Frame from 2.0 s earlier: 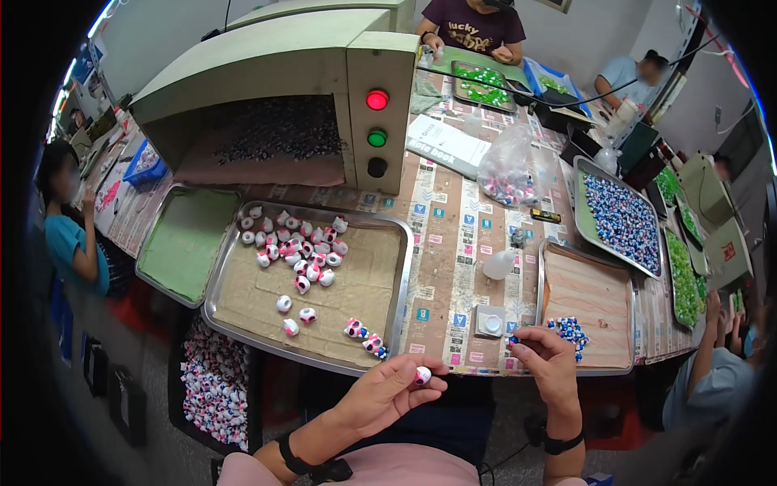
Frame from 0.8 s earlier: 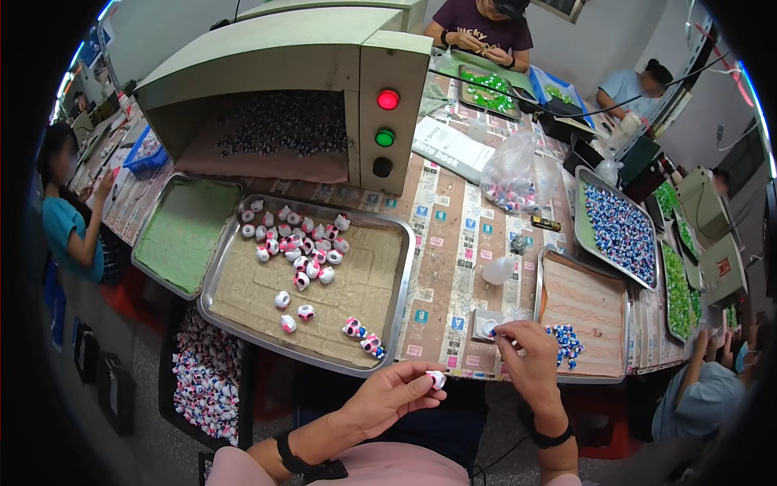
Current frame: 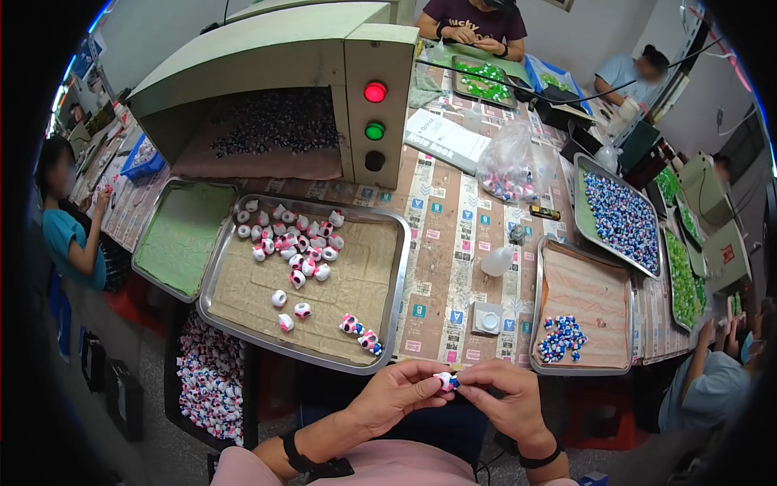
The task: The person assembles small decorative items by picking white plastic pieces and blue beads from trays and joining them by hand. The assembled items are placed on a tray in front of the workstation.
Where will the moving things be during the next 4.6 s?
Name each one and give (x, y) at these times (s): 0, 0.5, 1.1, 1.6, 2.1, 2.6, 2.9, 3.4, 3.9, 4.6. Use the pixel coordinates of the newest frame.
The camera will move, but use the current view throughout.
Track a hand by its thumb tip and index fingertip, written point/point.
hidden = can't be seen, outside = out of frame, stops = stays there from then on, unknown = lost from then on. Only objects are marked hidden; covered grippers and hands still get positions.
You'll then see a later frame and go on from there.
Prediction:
white and pink toy head: (443, 382) (431, 389) (342, 345) stops
small blue toy body: (454, 383) (441, 393) (354, 349) stops
white and pink toy head: (279, 299) (279, 299) (279, 299) (294, 281) (289, 305) (418, 375) (421, 375) (429, 386) (433, 382) (442, 385)
small blue toy body: hidden hidden hidden hidden (554, 323) (531, 344) (509, 337) (495, 321) (492, 325) (454, 386)
white and pink toy head: (302, 310) (302, 310) (302, 310) (299, 303) (292, 328) (398, 375) (402, 377) (407, 386) (410, 384) (419, 384)
white and pink toy head: (285, 322) (285, 322) (282, 331) (280, 338) (277, 346) (384, 384) (387, 386) (395, 392) (399, 390) (407, 392)
left hand: (434, 381)/(447, 370) (426, 389)/(437, 378) (330, 343)/(319, 323) (303, 315)/(298, 294) (281, 302)/(302, 305) (417, 382)/(426, 363) (421, 383)/(431, 361) (429, 388)/(441, 374) (433, 387)/(443, 369) (439, 390)/(446, 372)
right hand: (464, 389)/(461, 375) (447, 398)/(445, 385) (483, 383)/(483, 373) (563, 347)/(565, 335) (548, 326)/(551, 319) (526, 350)/(530, 336) (507, 347)/(508, 332) (501, 326)/(500, 314) (500, 331)/(498, 320) (460, 394)/(458, 377)

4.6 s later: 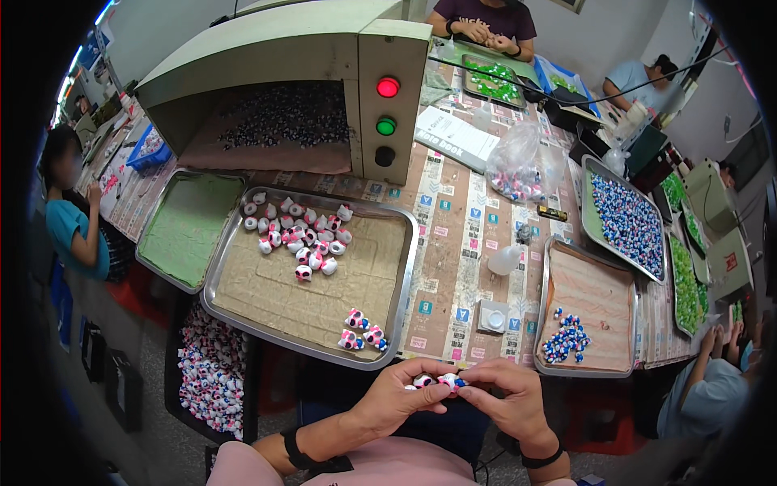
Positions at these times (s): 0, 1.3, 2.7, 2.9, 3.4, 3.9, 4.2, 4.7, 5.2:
white and pink toy head: (447, 383) (324, 331) stops
small blue toy body: (459, 384) (333, 336) stops
white and pink toy head: (424, 382) (292, 317) (437, 373) (439, 373) (444, 377) (437, 385) (348, 297) (355, 299) (355, 299)
small blue toy body: hidden (564, 325) (499, 321) (489, 337) (457, 377) (449, 389) (359, 297) (365, 306) (365, 306)
white and pink toy head: (410, 389) (282, 329) hidden hidden hidden (396, 387) (317, 308) (346, 328) (380, 349)
left hand: (443, 387)/(451, 370) (316, 321)/(323, 305) (428, 374)/(445, 359) (431, 374)/(447, 360) (436, 381)/(448, 364) (431, 384)/(441, 370) (349, 306)/(350, 292) (338, 289)/(342, 284) (380, 352)/(385, 340)
right hand: (464, 392)/(463, 375) (558, 328)/(560, 317) (504, 326)/(503, 316) (494, 346)/(493, 332) (461, 383)/(460, 368) (456, 398)/(455, 380) (567, 327)/(567, 315) (563, 327)/(563, 323) (558, 327)/(557, 319)

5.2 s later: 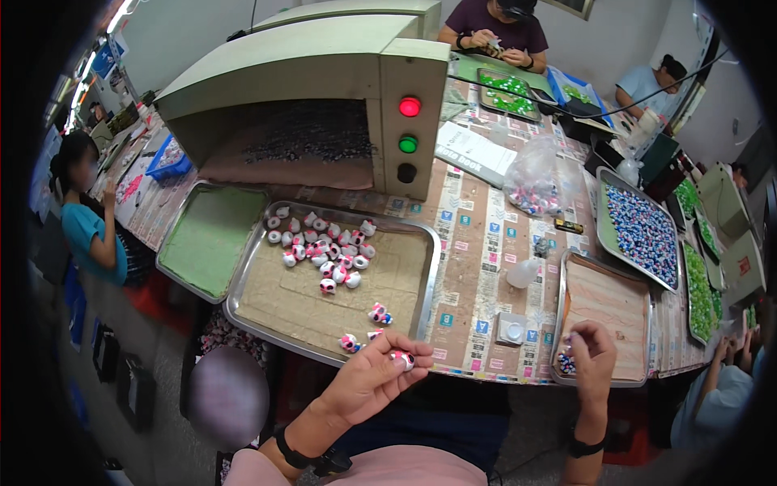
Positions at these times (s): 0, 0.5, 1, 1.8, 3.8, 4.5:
white and pink toy head: (402, 360) (435, 382) (446, 389) (459, 383) (360, 324) (360, 324)
small blue toy body: (573, 337) (529, 357) (521, 331) (482, 383) (372, 324) (372, 324)
left hand: (402, 362)/(408, 351) (440, 389)/(447, 375) (445, 393)/(459, 379) (455, 387)/(464, 371) (355, 293)/(356, 271) (367, 345)/(391, 333)
right hand: (574, 337)/(573, 330) (533, 362)/(528, 350) (524, 337)/(523, 327) (491, 387)/(494, 373) (525, 381)/(525, 371) (583, 329)/(584, 316)

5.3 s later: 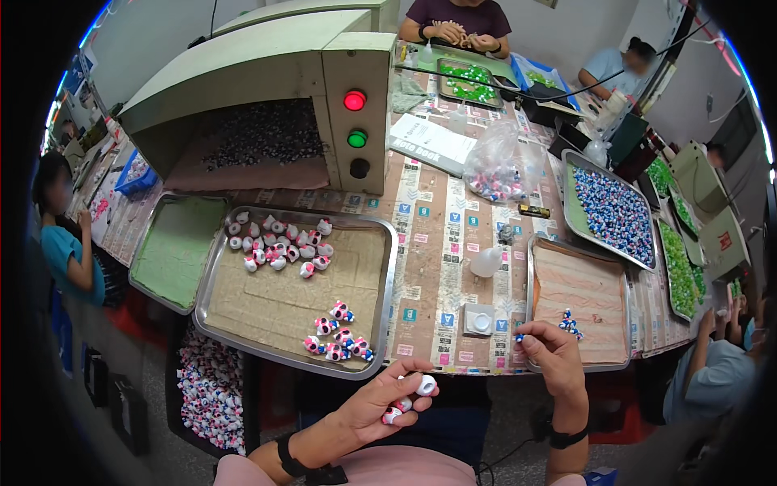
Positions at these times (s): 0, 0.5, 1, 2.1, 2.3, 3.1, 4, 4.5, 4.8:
white and pink toy head: (426, 385) (427, 387) (431, 387) (437, 388) (437, 390) (298, 315) stops
small blue toy body: (520, 339) (495, 325) (484, 320) (448, 387) (447, 390) (309, 316) (308, 322) stops
white and pink toy head: (402, 405) (397, 409) (401, 407) (411, 388) (409, 391) (279, 321) (396, 367) (426, 374) (430, 383)
small blue toy body: hidden hidden hidden hidden hidden hidden (558, 325) (504, 343) (491, 327)
white and pink toy head: hidden hidden hidden hidden hidden hidden (380, 394) (415, 391) (410, 385)
white and pink toy head: (391, 416) (388, 421) (393, 420) (406, 420) (406, 421) hidden (369, 410) (400, 404) (400, 408)
left hand: (413, 377)/(429, 370) (414, 385)/(433, 376) (418, 381)/(438, 376) (431, 385)/(442, 377) (432, 387)/(440, 379) (302, 321)/(297, 312) (386, 355)/(411, 359) (420, 378)/(441, 361) (420, 383)/(440, 366)
right hand: (524, 339)/(517, 331) (498, 330)/(496, 317) (491, 327)/(490, 318) (452, 393)/(451, 380) (449, 395)/(449, 382) (509, 366)/(510, 357) (557, 331)/(557, 319) (506, 351)/(505, 336) (496, 333)/(495, 321)

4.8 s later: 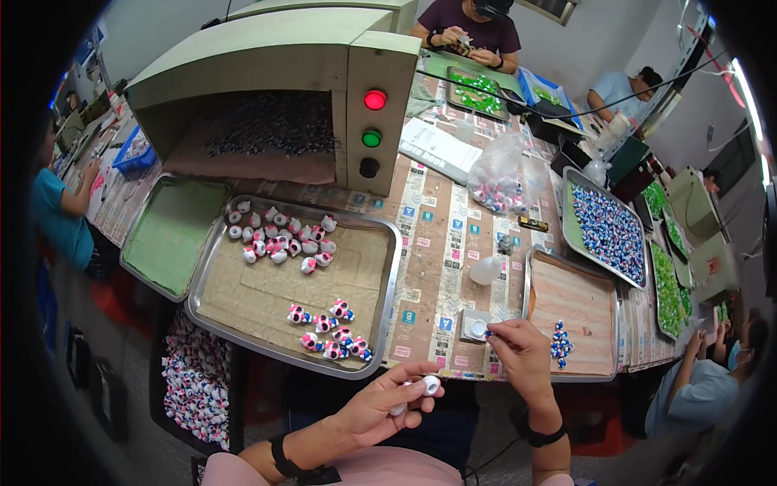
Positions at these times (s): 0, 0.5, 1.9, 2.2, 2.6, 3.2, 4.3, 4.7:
white and pink toy head: (430, 385) (433, 389) (405, 388) (284, 331) stops
small blue toy body: (489, 334) (482, 327) (419, 393) (294, 335) stops
white and pink toy head: (408, 386) (409, 391) (377, 385) (261, 332) (242, 316) (382, 377) (419, 389) (421, 382)
small blue toy body: hidden hidden hidden hidden (560, 328) (545, 336) (483, 326) (481, 335)
white and pink toy head: (397, 408) hidden hidden hidden hidden hidden (385, 392) (388, 393)
left hand: (419, 385)/(438, 369) (423, 392)/(440, 376) (398, 388)/(409, 375) (288, 340)/(285, 326) (261, 325)/(258, 317) (381, 380)/(393, 369) (415, 391)/(428, 377) (414, 387)/(428, 372)
right hand: (492, 340)/(492, 329) (487, 333)/(487, 325) (442, 399)/(445, 381) (533, 351)/(535, 339) (564, 339)/(565, 330) (542, 344)/(541, 331) (488, 332)/(486, 323) (484, 343)/(485, 333)

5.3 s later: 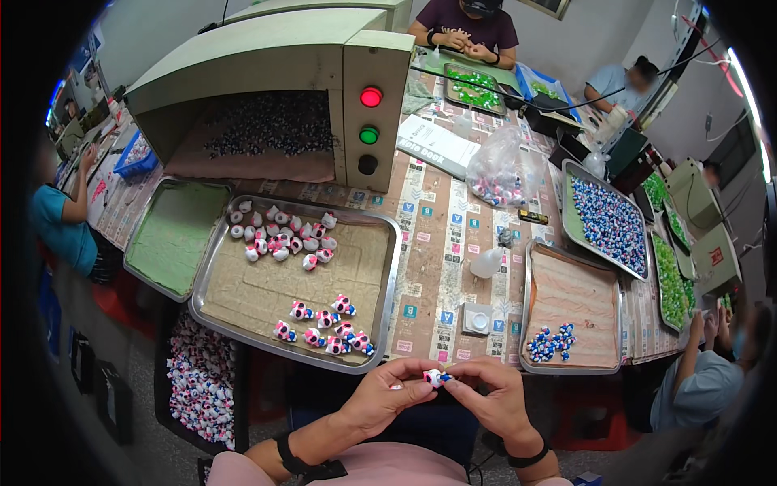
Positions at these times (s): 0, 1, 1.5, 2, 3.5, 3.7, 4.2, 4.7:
white and pink toy head: (433, 378) (263, 310) stops
small blue toy body: (446, 378) (277, 308) (273, 318) stops
white and pink toy head: (396, 388) hidden hidden (379, 362) (432, 373) (433, 372) (433, 376) (403, 366)
small blue toy body: hidden hidden hidden (552, 324) (478, 332) (455, 368) (444, 376) (415, 364)
left hand: (426, 385)/(435, 365) (272, 318)/(273, 301) (260, 310)/(259, 292) (379, 361)/(386, 349) (425, 380)/(431, 364) (427, 378)/(433, 361) (431, 386)/(433, 366) (398, 374)/(402, 351)
right hand: (449, 384)/(448, 367) (515, 365)/(517, 352) (557, 335)/(558, 327) (548, 326)/(550, 318) (481, 338)/(480, 327) (462, 369)/(459, 354) (449, 381)/(447, 366) (445, 385)/(444, 359)

